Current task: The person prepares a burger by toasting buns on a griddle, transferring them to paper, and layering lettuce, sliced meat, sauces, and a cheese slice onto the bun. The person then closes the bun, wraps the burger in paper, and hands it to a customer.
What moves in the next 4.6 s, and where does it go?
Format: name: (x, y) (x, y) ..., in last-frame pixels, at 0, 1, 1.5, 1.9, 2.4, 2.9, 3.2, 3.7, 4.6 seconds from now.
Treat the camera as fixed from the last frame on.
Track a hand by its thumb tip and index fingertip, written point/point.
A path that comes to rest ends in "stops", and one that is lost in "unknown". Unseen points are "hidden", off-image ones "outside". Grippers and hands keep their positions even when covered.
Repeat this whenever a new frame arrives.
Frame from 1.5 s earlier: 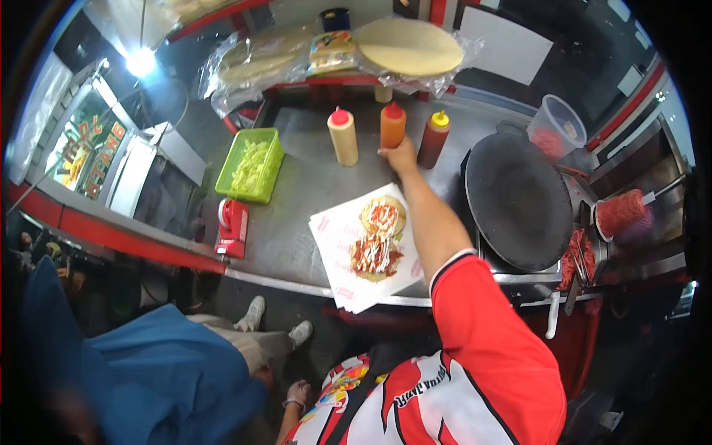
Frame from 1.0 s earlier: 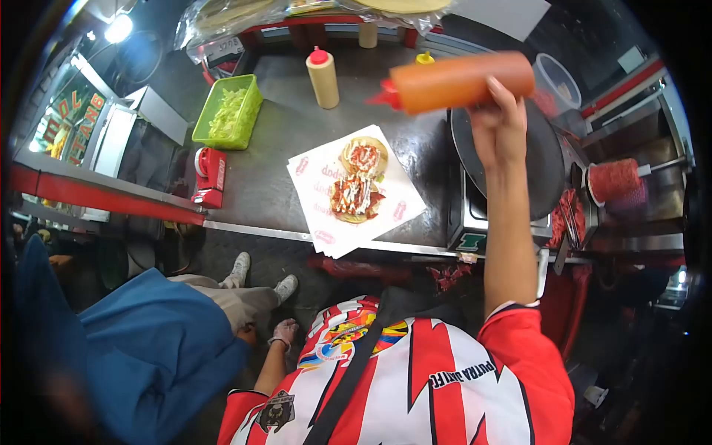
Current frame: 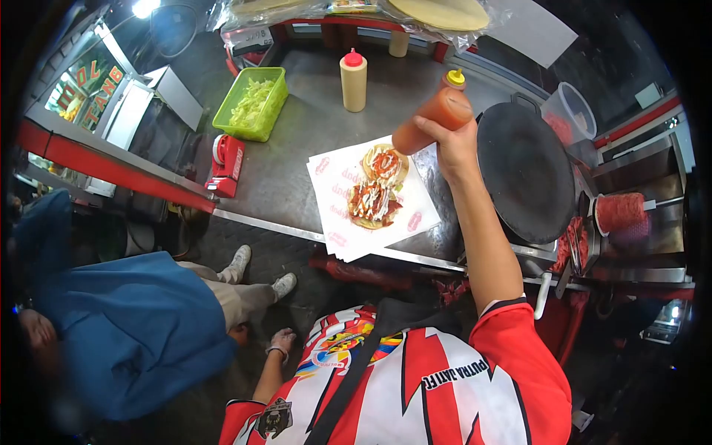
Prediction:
orange sauce squeeze bottle: (432, 121) (445, 128) (389, 90) (401, 73) stops
cheese slice: hidden hidden hidden hidden hidden hidden hidden (383, 94) (458, 236)
clear plastic cheese wrapper: hidden hidden hidden hidden hidden hidden hidden (383, 94) (458, 236)
left hand: (293, 334)/(290, 330) (296, 330)/(293, 325) (293, 316)/(291, 312) (311, 312)/(310, 306) (301, 309)/(300, 305) (297, 317)/(296, 314) (294, 313)/(290, 308) (312, 254)/(320, 244) (407, 248)/(429, 226)
right hand: (419, 122)/(438, 98) (443, 119)/(450, 103) (413, 75)/(401, 77) (419, 70)/(399, 68) outside outside outside (415, 89)/(416, 58) (489, 270)/(498, 255)

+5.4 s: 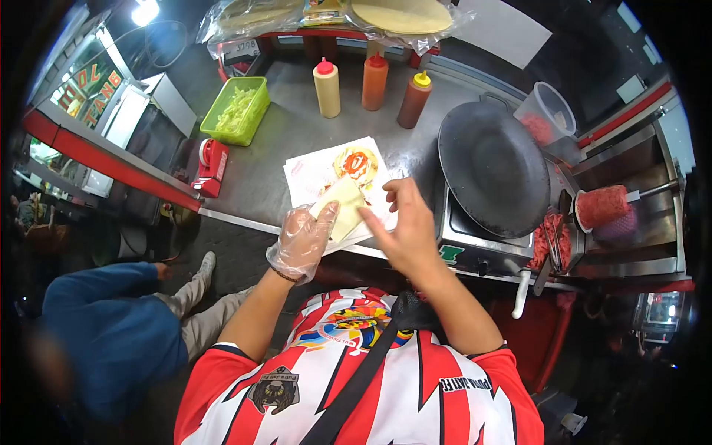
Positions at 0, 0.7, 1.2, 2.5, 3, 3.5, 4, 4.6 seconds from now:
cheese slice: (340, 208) (354, 208) (349, 204) (329, 220) (351, 263) (324, 195) (343, 207) (340, 208)
clear plastic cheese wrapper: (340, 208) (358, 205) (343, 205) (349, 261) (373, 295) (408, 281) (424, 292) hidden
left hand: (335, 211)/(331, 211) (345, 207)/(344, 208) (327, 207)/(340, 192) (325, 232)/(332, 213) (351, 263)/(363, 252) (339, 197)/(336, 172) (340, 230)/(343, 191) (364, 138)/(361, 140)
right hand: (367, 207)/(384, 194) (368, 197)/(387, 177) (349, 188)/(346, 201) (360, 283)/(359, 251) (362, 289)/(351, 256) (412, 294)/(393, 246) (421, 285)/(418, 284) (336, 252)/(334, 239)

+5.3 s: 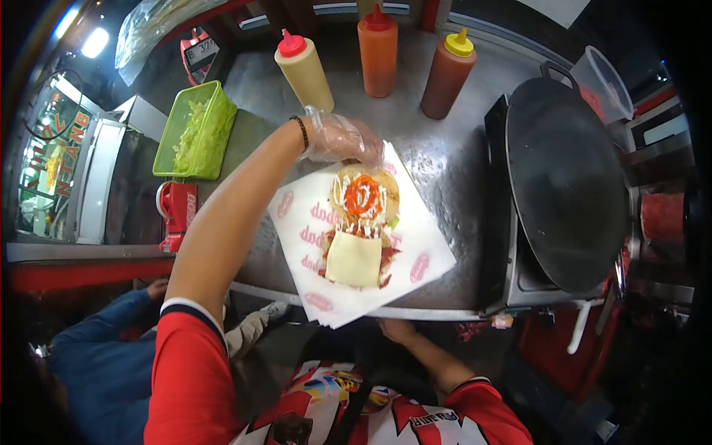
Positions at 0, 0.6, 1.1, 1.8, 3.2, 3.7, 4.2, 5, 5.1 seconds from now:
cheese slice: (354, 259) (354, 259) (361, 280) (366, 249) hidden hidden hidden hidden hidden
top burger bun: (365, 195) (361, 237) (357, 259) (356, 226) hidden hidden hidden hidden hidden
burger base with meat and toppings: (357, 260) (357, 260) (362, 270) (363, 238) hidden hidden hidden hidden hidden
printed white wrapping paper sheet: (358, 237) (358, 237) (361, 251) (360, 238) (358, 202) (358, 188) (358, 205) (359, 214) (360, 215)
left hand: (370, 168)/(366, 166) (339, 255)/(339, 242) (324, 295)/(358, 263) (352, 265)/(368, 233) (368, 233)/(362, 179) (390, 198)/(373, 165) (384, 211)/(359, 180) (372, 198)/(358, 157) (375, 197)/(363, 149)
right hand: (378, 317)/(378, 305) (435, 353)/(433, 342) (352, 344)/(347, 332) (330, 334)/(332, 331) (358, 147)/(368, 142) (385, 156)/(375, 151) (366, 170)/(374, 166) (417, 253)/(428, 235) (418, 256)/(426, 248)

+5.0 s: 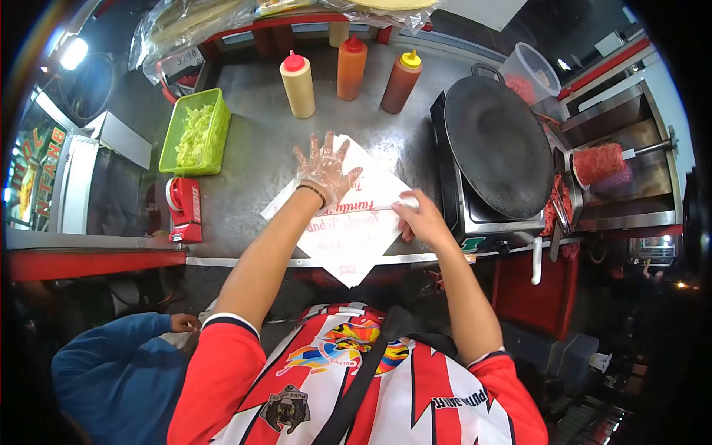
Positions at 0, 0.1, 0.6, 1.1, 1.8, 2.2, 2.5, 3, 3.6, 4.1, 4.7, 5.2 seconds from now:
printed white wrapping paper sheet: (343, 189) (343, 190) (325, 186) (320, 205) (346, 204) (343, 191) (341, 186) (336, 184) (299, 185) (213, 230) (165, 221) (158, 198)
left hand: (357, 171)/(342, 144) (358, 170)/(345, 138) (357, 165)/(340, 135) (300, 205)/(294, 203) (339, 200)/(336, 183) (353, 219)/(342, 187) (345, 225)/(340, 193) (328, 199)/(303, 187) (307, 221)/(294, 196) (236, 270)/(214, 219) (187, 241)/(164, 218) (178, 205)/(162, 200)
right hand: (394, 204)/(399, 194) (395, 207)/(399, 204) (336, 205)/(343, 187) (338, 215)/(322, 193) (355, 221)/(345, 208) (352, 174)/(352, 164) (347, 186)/(351, 161) (350, 193)/(367, 151) (336, 169)/(328, 154) (189, 236)/(186, 222) (207, 251)/(207, 233) (215, 241)/(225, 242)

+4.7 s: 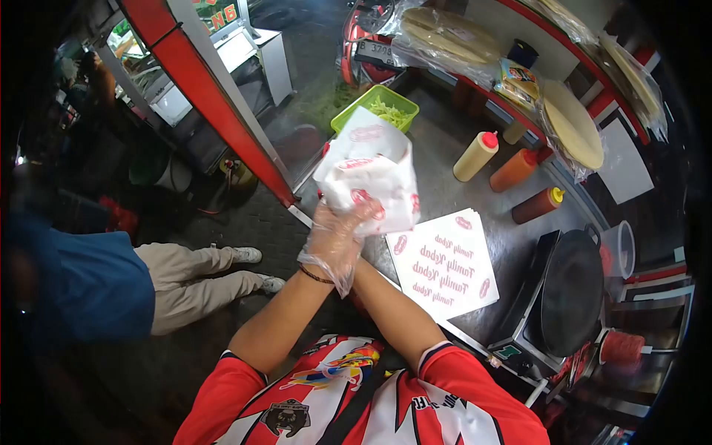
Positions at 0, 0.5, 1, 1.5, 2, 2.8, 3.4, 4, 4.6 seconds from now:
printed white wrapping paper sheet: (367, 178) (357, 152) (432, 165) (502, 211) (532, 296) (262, 310) (181, 335) hidden hidden
left hand: (380, 208)/(362, 173) (373, 173)/(355, 156) (442, 183)/(422, 159) (485, 216)/(488, 203) (514, 284)/(530, 271) (267, 338)/(274, 304) (270, 328)/(277, 316) (352, 329)/(350, 322) (366, 352)/(368, 343)
right hand: (330, 217)/(339, 204) (392, 225)/(393, 231) (442, 211)/(445, 222) (486, 261)/(502, 255) (526, 330)/(543, 329) (268, 368)/(277, 324) (191, 363)/(194, 337) (585, 382)/(596, 378) (591, 396)/(592, 397)

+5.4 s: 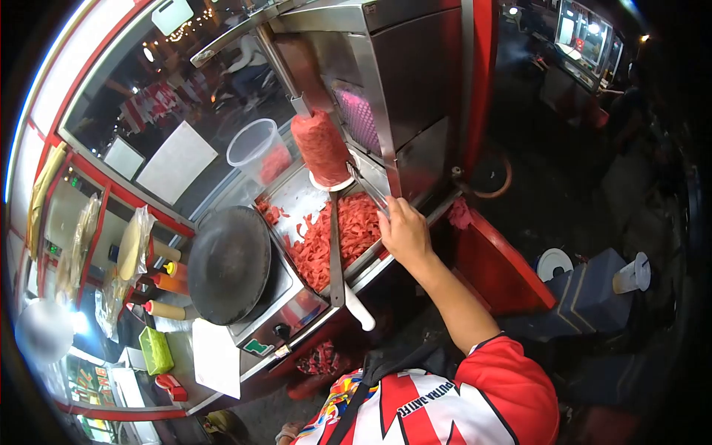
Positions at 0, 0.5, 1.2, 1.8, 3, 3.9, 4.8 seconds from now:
metal tongs: (369, 189) (293, 243) (213, 364) (211, 359) stops
left hand: (301, 419)/(299, 418) (291, 413)/(288, 411) (189, 401)/(199, 395) (185, 395)/(191, 389) (198, 410)/(200, 396) (179, 397)/(174, 370) (117, 395)/(127, 376)
right hand: (382, 211)/(389, 196) (298, 289)/(295, 264) (213, 373)/(203, 360) (454, 191)/(457, 177) (448, 185)/(450, 169) (218, 374)/(194, 362) (136, 374)/(136, 368)

